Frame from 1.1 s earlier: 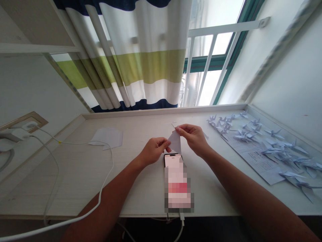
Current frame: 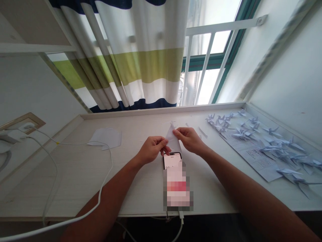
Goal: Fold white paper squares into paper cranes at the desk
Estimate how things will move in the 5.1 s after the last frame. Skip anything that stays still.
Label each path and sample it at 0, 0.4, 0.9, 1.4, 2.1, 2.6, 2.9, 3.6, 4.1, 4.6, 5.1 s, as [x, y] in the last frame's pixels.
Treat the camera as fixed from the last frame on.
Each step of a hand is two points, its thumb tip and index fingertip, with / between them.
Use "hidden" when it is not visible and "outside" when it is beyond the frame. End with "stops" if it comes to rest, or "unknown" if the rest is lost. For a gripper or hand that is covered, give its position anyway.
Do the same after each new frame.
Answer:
white origami paper square: [173, 139] [172, 137] [169, 137] [165, 134] [161, 130] [163, 139] [168, 136] [169, 134] [171, 131] [165, 132] [167, 133]
left hand: [171, 139]/[170, 146] [169, 138]/[169, 145] [167, 136]/[168, 142] [164, 131]/[165, 136] [162, 130]/[159, 137] [167, 142]/[156, 149] [165, 138]/[157, 148] [159, 132]/[161, 132] [160, 137]/[162, 125] [161, 136]/[162, 135] [163, 136]/[165, 131]
right hand: [172, 130]/[177, 139] [172, 130]/[174, 139] [169, 133]/[171, 143] [169, 136]/[172, 147] [168, 141]/[165, 132] [167, 146]/[163, 133] [173, 134]/[169, 126] [179, 127]/[177, 123] [177, 129]/[178, 117] [179, 126]/[174, 125] [173, 134]/[171, 129]

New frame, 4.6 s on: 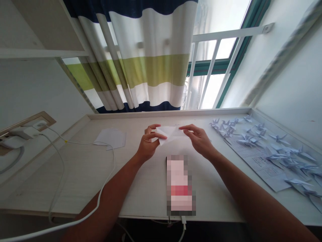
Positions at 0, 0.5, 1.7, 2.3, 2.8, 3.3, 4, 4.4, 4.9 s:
white origami paper square: [169, 134] [171, 136] [171, 138] [170, 139] [170, 143] [174, 140] [174, 140] [175, 144] [170, 138]
left hand: [165, 139]/[165, 138] [167, 139]/[168, 134] [166, 136]/[165, 128] [165, 136]/[165, 133] [167, 137]/[168, 138] [169, 138]/[169, 140] [173, 139]/[174, 142] [174, 141]/[172, 144] [170, 138]/[169, 141]
right hand: [183, 129]/[178, 129] [177, 137]/[174, 132] [177, 134]/[176, 132] [176, 135]/[174, 134] [174, 137]/[172, 135] [175, 135]/[174, 139] [176, 131]/[175, 136] [176, 131]/[175, 137] [173, 133]/[173, 142]

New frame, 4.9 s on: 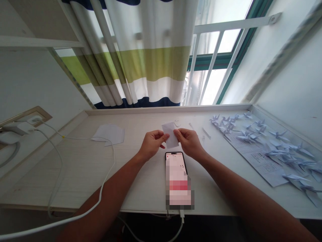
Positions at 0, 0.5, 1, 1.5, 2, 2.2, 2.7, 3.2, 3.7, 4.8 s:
white origami paper square: [170, 134] [169, 134] [171, 131] [170, 130] [169, 130] [166, 131] [163, 128] [169, 131] stops
left hand: [170, 134]/[168, 137] [167, 133]/[165, 133] [169, 135]/[167, 127] [165, 133]/[163, 128] [166, 133]/[163, 127] [167, 134]/[158, 121] [168, 134]/[153, 115] [165, 132]/[164, 126] [166, 134]/[167, 129] [166, 132]/[164, 130]
right hand: [173, 129]/[173, 138] [172, 135]/[171, 129] [177, 130]/[182, 125] [177, 130]/[176, 127] [176, 132]/[175, 129] [174, 131]/[172, 130] [172, 133]/[171, 123] [176, 131]/[174, 127] [176, 131]/[175, 130] [174, 132]/[174, 132]

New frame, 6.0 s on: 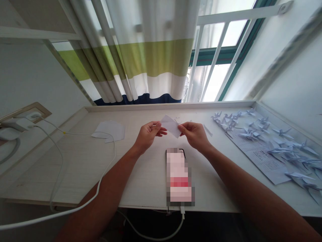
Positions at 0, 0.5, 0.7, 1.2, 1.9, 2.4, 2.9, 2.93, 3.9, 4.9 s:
white origami paper square: [171, 126] [170, 128] [171, 130] [171, 131] [170, 131] [172, 130] [171, 129] [171, 129] [171, 131] [170, 133]
left hand: [163, 123]/[164, 124] [169, 130]/[168, 135] [171, 132]/[169, 135] [169, 129]/[170, 133] [169, 127]/[169, 133] [168, 128]/[167, 131] [169, 129]/[168, 132] [169, 129]/[168, 132] [169, 129]/[169, 131] [169, 128]/[169, 129]
right hand: [176, 125]/[177, 129] [174, 128]/[173, 130] [174, 127]/[175, 131] [174, 128]/[166, 128] [171, 129]/[167, 123] [176, 128]/[176, 134] [175, 127]/[174, 136] [174, 127]/[174, 136] [177, 126]/[174, 131] [176, 126]/[166, 128]

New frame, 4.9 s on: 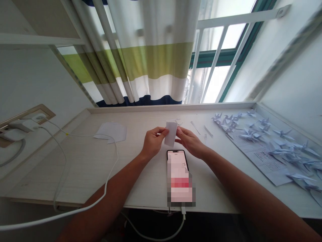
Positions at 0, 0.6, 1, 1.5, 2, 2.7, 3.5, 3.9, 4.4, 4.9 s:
white origami paper square: [171, 134] [170, 129] [170, 129] [171, 133] [171, 138] [172, 137] [171, 139] [172, 140] [172, 140] [171, 143]
left hand: [170, 129]/[170, 130] [163, 126]/[158, 126] [167, 130]/[166, 126] [166, 130]/[165, 129] [170, 134]/[167, 135] [168, 132]/[166, 134] [172, 134]/[171, 136] [173, 136]/[171, 137] [172, 134]/[171, 136] [172, 139]/[173, 141]
right hand: [176, 128]/[166, 129] [179, 128]/[181, 125] [178, 129]/[176, 126] [178, 129]/[176, 130] [175, 132]/[174, 134] [178, 132]/[182, 139] [172, 136]/[173, 138] [173, 135]/[174, 138] [172, 135]/[173, 138] [173, 141]/[173, 144]

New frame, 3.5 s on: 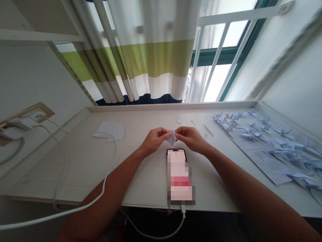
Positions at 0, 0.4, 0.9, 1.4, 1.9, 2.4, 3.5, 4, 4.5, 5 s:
left hand: [173, 133]/[171, 135] [173, 134]/[171, 136] [172, 133]/[171, 134] [172, 138]/[173, 140] [171, 134]/[169, 135] [170, 132]/[166, 134] [178, 139]/[177, 144] [179, 140]/[179, 143] [181, 139]/[181, 139] [180, 139]/[182, 144]
right hand: [172, 135]/[173, 136] [173, 133]/[174, 137] [173, 134]/[173, 137] [173, 140]/[173, 143] [173, 134]/[171, 136] [173, 132]/[174, 130] [174, 132]/[173, 134] stops

